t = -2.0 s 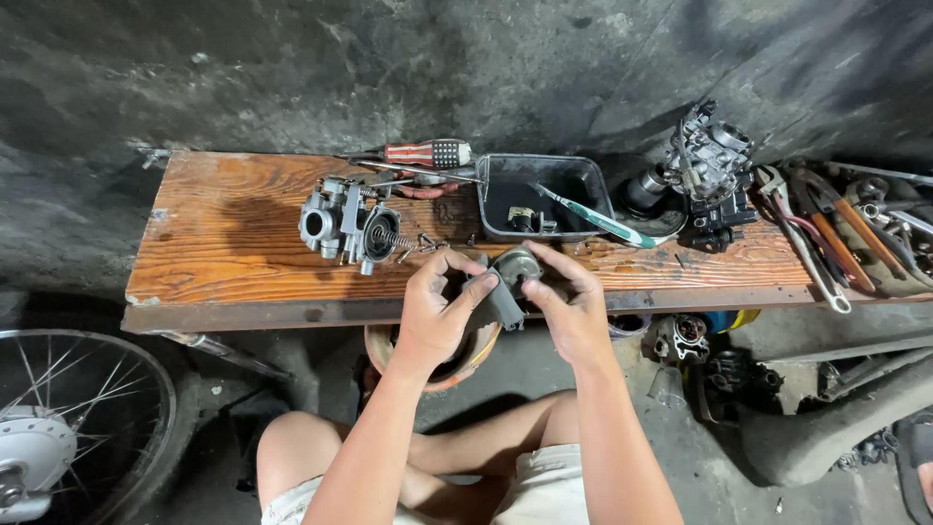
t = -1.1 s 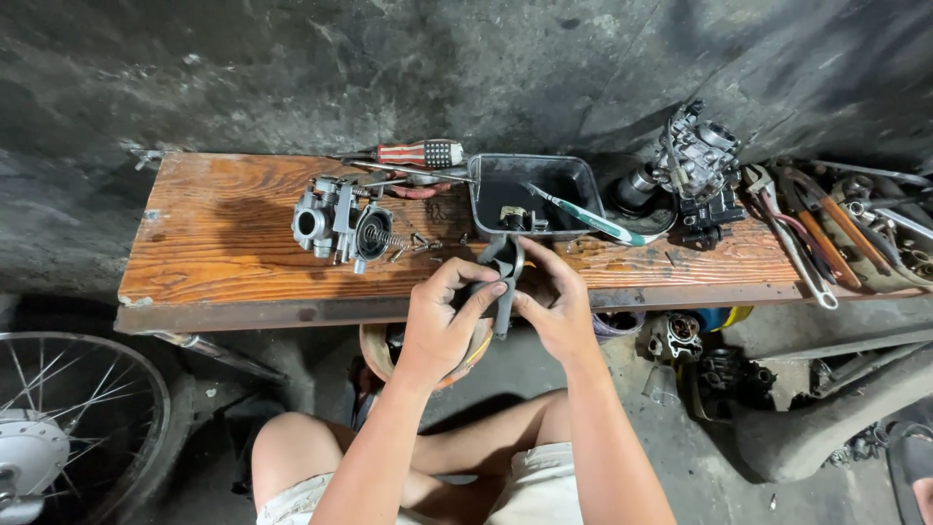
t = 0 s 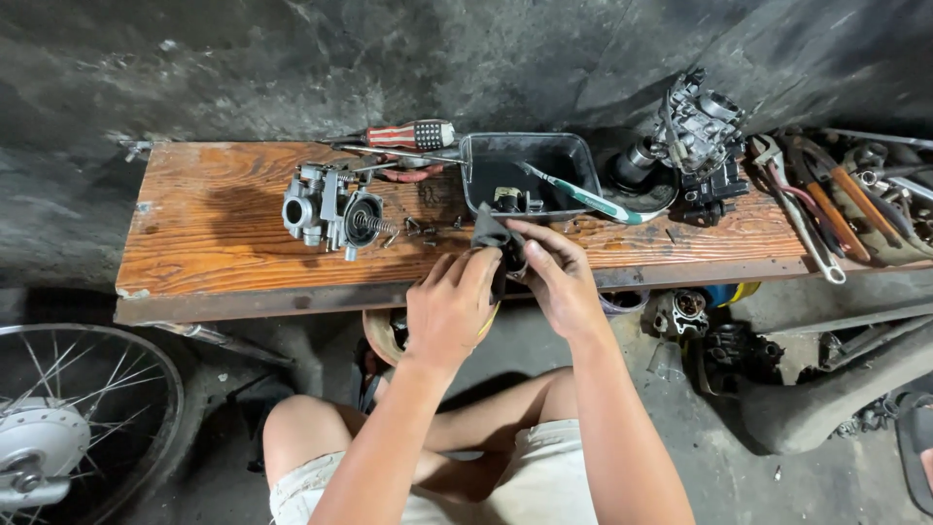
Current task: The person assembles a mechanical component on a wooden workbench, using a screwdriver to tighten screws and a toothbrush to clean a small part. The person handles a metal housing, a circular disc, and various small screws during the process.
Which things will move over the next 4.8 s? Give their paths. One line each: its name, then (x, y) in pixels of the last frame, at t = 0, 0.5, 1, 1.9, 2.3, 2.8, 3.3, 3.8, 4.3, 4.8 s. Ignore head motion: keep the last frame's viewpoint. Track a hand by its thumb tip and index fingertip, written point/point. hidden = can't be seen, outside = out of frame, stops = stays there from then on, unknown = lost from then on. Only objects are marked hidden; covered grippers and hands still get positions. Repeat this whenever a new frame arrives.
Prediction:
gray abrasive sheet: (491, 236) (503, 231) (510, 240) (394, 75) (389, 128) (378, 140) (352, 155) stops
round metal cap: (518, 261) (522, 249) (534, 251) (507, 249) (498, 253) (494, 257) stops
left hand: (494, 260)/(495, 251) (506, 273)/(517, 271) (511, 267)/(503, 252) (396, 102)/(379, 51) (389, 138)/(357, 130) (365, 108)/(341, 132) (349, 169)/(335, 188) (354, 204)/(337, 178) (347, 209)/(336, 176) (347, 209)/(338, 182)
right hand: (529, 246)/(514, 225) (526, 240)/(522, 222) (552, 232)/(529, 220) (530, 236)/(512, 226) (516, 236)/(502, 228) (509, 244)/(500, 234) (503, 252)/(499, 233) (509, 250)/(500, 235) stops

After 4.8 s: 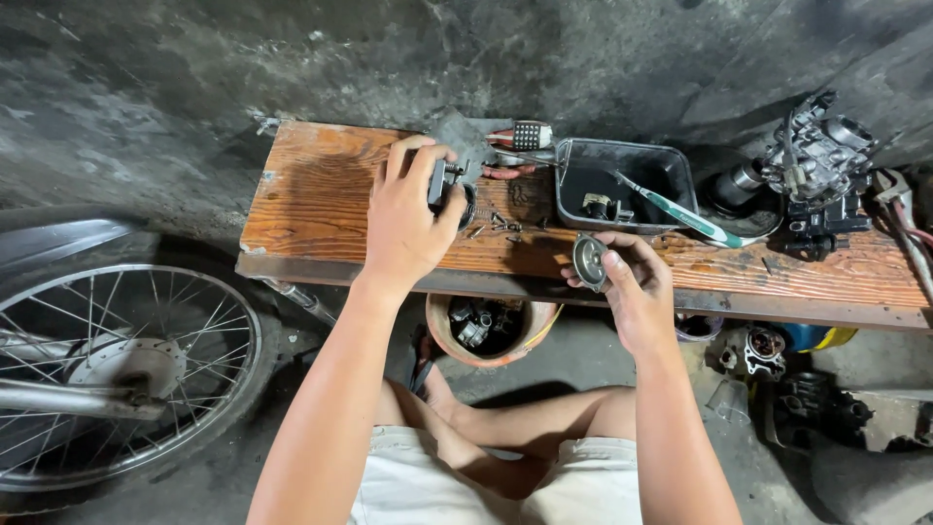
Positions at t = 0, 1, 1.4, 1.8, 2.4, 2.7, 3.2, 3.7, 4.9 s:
round metal cap: (590, 261) (552, 255) (510, 228) (506, 226) (489, 214) (472, 211) (462, 211) stops
silver carburetor housing: (445, 187) (434, 192) (420, 193) stops
left hand: (459, 188)/(455, 161) (442, 206)/(433, 153) (442, 218)/(427, 155) (432, 219)/(428, 155) (432, 226)/(428, 155) (461, 254)/(431, 154) (464, 248)/(429, 155) (463, 236)/(426, 158) (468, 226)/(421, 150)
right hand: (611, 253)/(598, 239) (551, 264)/(566, 232) (511, 246)/(525, 206) (512, 247)/(521, 201) (476, 237)/(502, 196) (457, 224)/(486, 190) (447, 223)/(482, 190) (440, 224)/(470, 192) (457, 232)/(476, 191)

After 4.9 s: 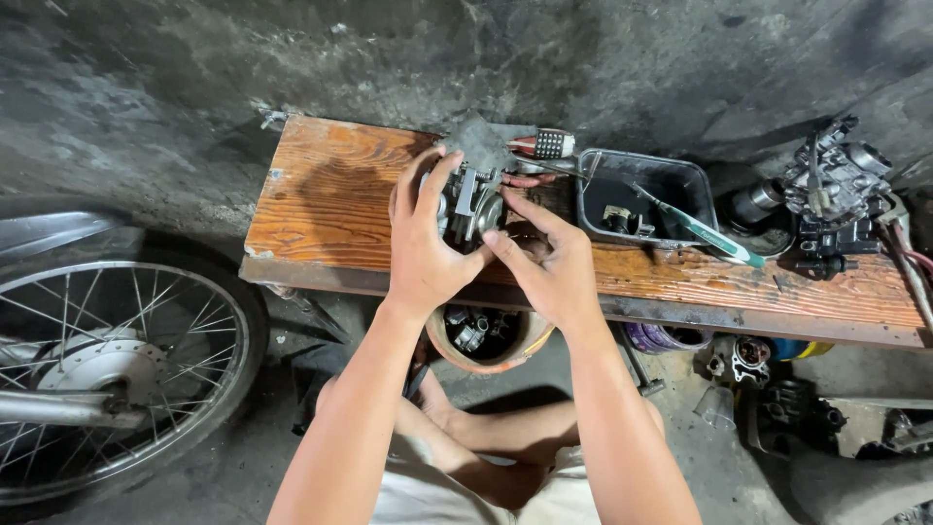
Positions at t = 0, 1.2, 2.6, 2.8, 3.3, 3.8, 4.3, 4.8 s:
left hand: (498, 233)/(460, 155) (487, 252)/(469, 162) (497, 250)/(468, 164) (495, 242)/(468, 163) (494, 231)/(467, 161) stops
right hand: (488, 240)/(507, 199) (486, 239)/(500, 210) (499, 229)/(505, 215) (497, 229)/(505, 217) (600, 256)/(590, 256) (567, 265)/(564, 253) (562, 291)/(555, 283) (550, 290)/(554, 283)

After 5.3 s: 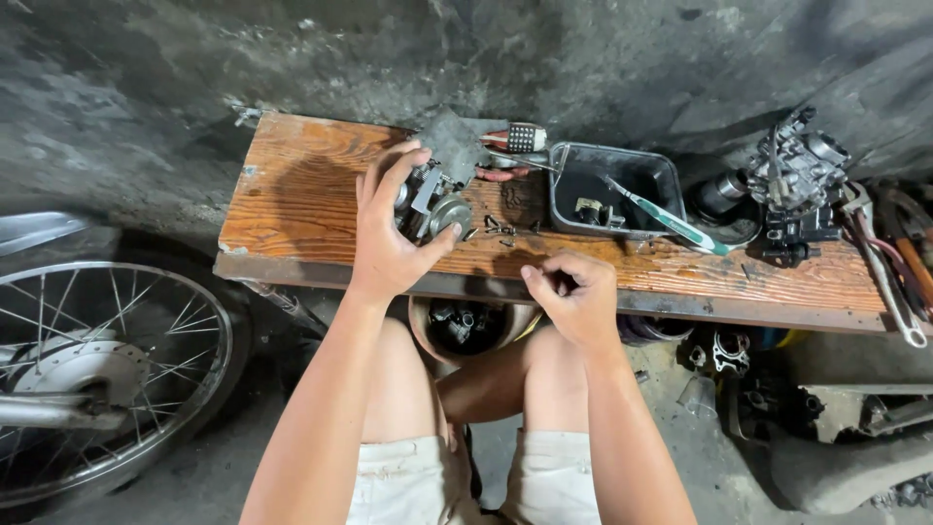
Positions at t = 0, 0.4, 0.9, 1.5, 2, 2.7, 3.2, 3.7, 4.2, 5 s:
right hand: (527, 271)/(537, 283) (543, 254)/(531, 248) (533, 239)/(531, 229) (531, 241)/(525, 239) (567, 254)/(553, 241) (534, 269)/(520, 264) (535, 261)/(520, 255) (503, 240)/(500, 239) (505, 245)/(517, 249) (482, 222)/(475, 225)

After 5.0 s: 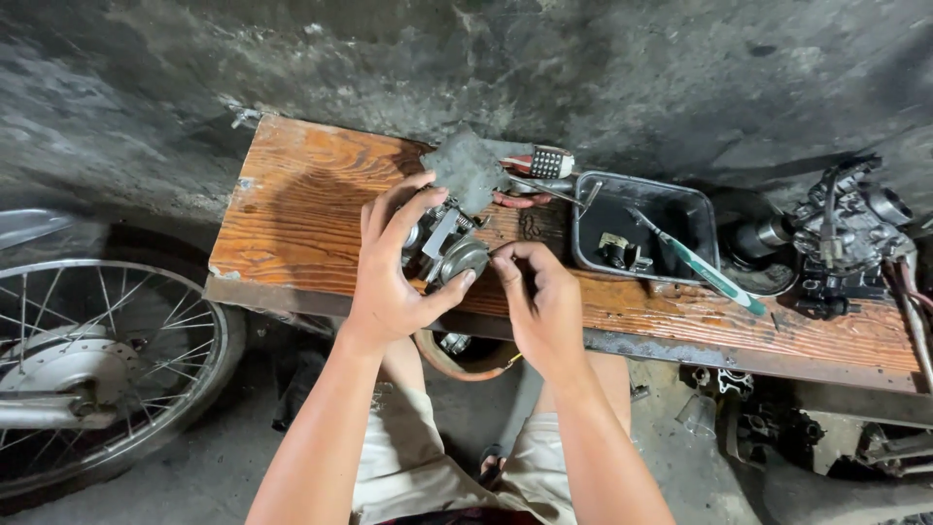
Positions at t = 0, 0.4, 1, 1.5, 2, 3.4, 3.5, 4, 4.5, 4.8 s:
flag-pattern screwdriver: (535, 163) (535, 163) (535, 163) (535, 163) (538, 161) (575, 310) (573, 311) (571, 309) (573, 310) (569, 319)
right hand: (502, 261)/(493, 263) (495, 258)/(488, 265) (497, 261)/(486, 268) (536, 227)/(526, 224) (548, 169)/(567, 150) (601, 327)/(618, 314) (598, 327)/(615, 315) (594, 324)/(610, 312) (595, 321)/(610, 311) (576, 339)/(604, 318)

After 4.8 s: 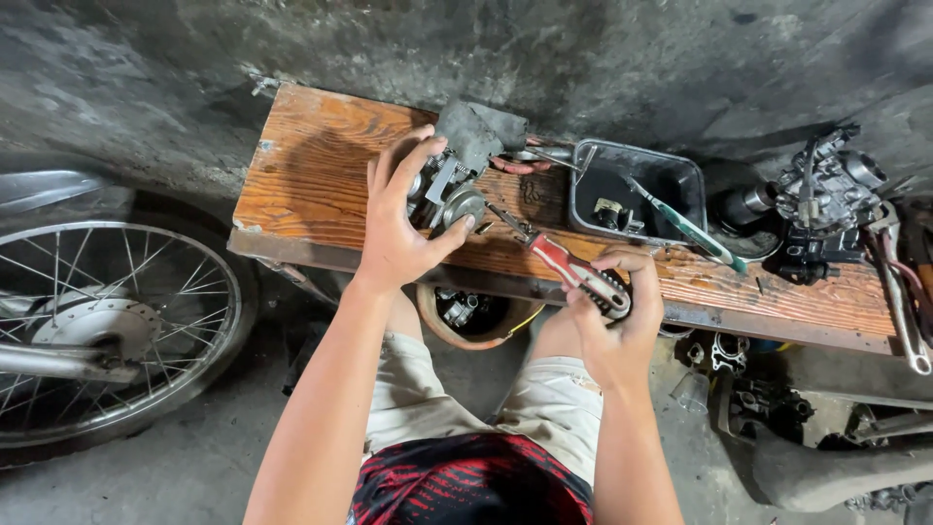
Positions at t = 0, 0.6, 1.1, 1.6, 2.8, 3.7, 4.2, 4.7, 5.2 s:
right hand: (572, 282)/(599, 264) (581, 263)/(602, 256) (563, 276)/(597, 241) (593, 251)/(595, 264) (660, 274)/(620, 254) (598, 283)/(647, 289) (604, 286)/(622, 273) (601, 257)/(598, 269) (576, 286)/(592, 252)

